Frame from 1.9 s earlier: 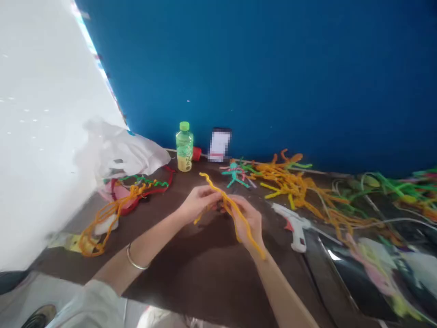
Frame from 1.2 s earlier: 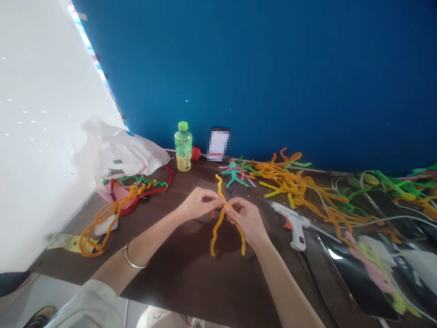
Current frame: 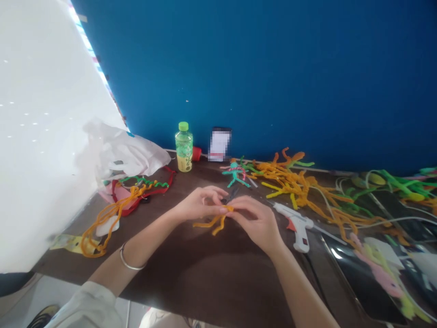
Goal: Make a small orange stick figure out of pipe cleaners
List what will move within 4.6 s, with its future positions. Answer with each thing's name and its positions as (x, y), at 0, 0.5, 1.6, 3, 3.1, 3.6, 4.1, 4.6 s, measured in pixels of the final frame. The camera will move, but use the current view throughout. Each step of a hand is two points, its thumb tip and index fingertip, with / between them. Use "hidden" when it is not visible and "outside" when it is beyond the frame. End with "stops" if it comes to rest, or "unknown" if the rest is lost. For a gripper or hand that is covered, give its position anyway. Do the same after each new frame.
folded orange pipe cleaner bundle: (220, 217) (203, 224) (221, 210) (229, 208) (229, 208) (226, 211) stops
left hand: (227, 211)/(220, 210) (227, 208)/(221, 212) (215, 206)/(203, 216) (223, 209)/(222, 220) (223, 210)/(222, 221) (227, 208)/(225, 221) (226, 207)/(224, 220) (225, 204)/(222, 218)
right hand: (228, 211)/(228, 212) (226, 210)/(225, 208) (235, 203)/(235, 204) (229, 212)/(228, 208) (228, 211)/(228, 209) (234, 207)/(231, 207) (233, 207)/(232, 209) (229, 208)/(228, 209)

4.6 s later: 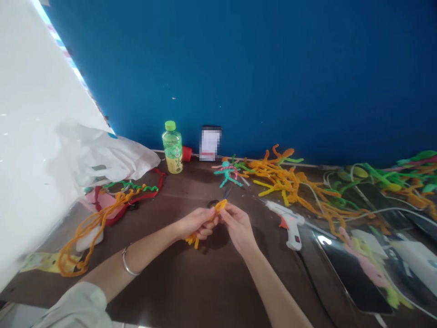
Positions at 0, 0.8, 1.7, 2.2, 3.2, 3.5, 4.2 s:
folded orange pipe cleaner bundle: (214, 213) (215, 215) (214, 215) (214, 213) (207, 205) (212, 207) (210, 220)
left hand: (216, 206)/(214, 222) (217, 215)/(213, 223) (215, 212)/(205, 224) (216, 213)/(212, 221) (207, 199)/(208, 210) (213, 205)/(210, 213) (215, 212)/(216, 217)

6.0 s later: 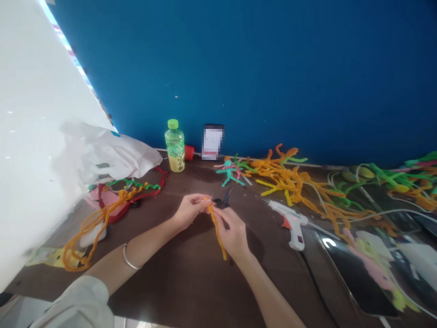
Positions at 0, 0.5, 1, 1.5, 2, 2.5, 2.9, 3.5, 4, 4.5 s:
folded orange pipe cleaner bundle: (216, 226) (215, 218) (215, 218) (215, 212) (215, 209) (213, 212) (213, 214) (215, 209) stops
right hand: (218, 214)/(211, 210) (220, 213)/(213, 209) (219, 216)/(212, 212) (214, 214)/(214, 211) (222, 214)/(214, 206) (219, 214)/(209, 210) (219, 212)/(214, 202) (223, 211)/(217, 206) stops

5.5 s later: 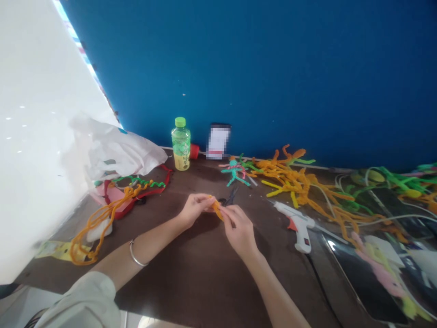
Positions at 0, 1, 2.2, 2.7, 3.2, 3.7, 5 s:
folded orange pipe cleaner bundle: (217, 209) (203, 216) (217, 214) (218, 215) (226, 208) (223, 212) (194, 190)
left hand: (214, 199)/(217, 203) (208, 189)/(215, 189) (221, 210)/(214, 216) (222, 208)/(224, 218) (220, 207)/(217, 219) (224, 210)/(217, 219) (196, 181)/(196, 187)
right hand: (226, 213)/(216, 207) (234, 210)/(229, 206) (233, 207)/(233, 198) (228, 210)/(227, 208) (223, 211)/(225, 204) (224, 210)/(223, 209) (104, 230)/(94, 234)

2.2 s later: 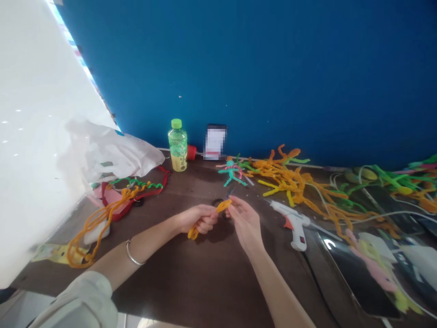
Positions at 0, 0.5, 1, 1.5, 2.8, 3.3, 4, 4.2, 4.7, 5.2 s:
folded orange pipe cleaner bundle: (214, 213) (215, 215) (223, 208) (219, 212) (191, 191) (196, 191) (203, 191) (209, 191) (218, 197) (216, 197)
orange pipe cleaner with curled end: hidden hidden hidden hidden (89, 229) (157, 167) (215, 191) (246, 234) (247, 232) (246, 230)
left hand: (218, 210)/(211, 216) (218, 208)/(221, 218) (217, 207)/(214, 218) (221, 209)/(214, 218) (193, 181)/(194, 187) unknown
right hand: (229, 207)/(230, 198) (224, 209)/(224, 208) (220, 211)/(221, 204) (221, 210)/(220, 209) (102, 231)/(92, 236) (167, 155)/(159, 149) (218, 193)/(214, 195) (216, 200)/(213, 197) (216, 202)/(216, 205) (216, 205)/(214, 203)

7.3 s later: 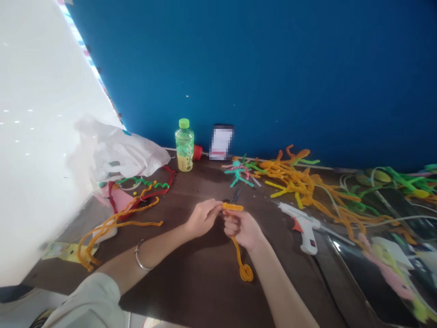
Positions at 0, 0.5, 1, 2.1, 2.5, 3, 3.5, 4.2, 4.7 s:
orange pipe cleaner with curled end: (240, 257) (244, 256) (249, 255) (238, 217) (238, 214) stops
left hand: (220, 207)/(225, 208) (219, 199)/(217, 210) (221, 203)/(217, 210) (224, 204)/(223, 201) (220, 204)/(223, 205) (220, 203)/(218, 214) (222, 200)/(217, 212) (220, 203)/(211, 213) (224, 206)/(226, 207)
right hand: (226, 210)/(226, 214) (223, 205)/(223, 201) (225, 205)/(221, 203) (227, 206)/(225, 208) (224, 206)/(223, 204) (224, 205)/(222, 205) (226, 206)/(222, 206) (225, 206)/(223, 204) (227, 206)/(224, 209)

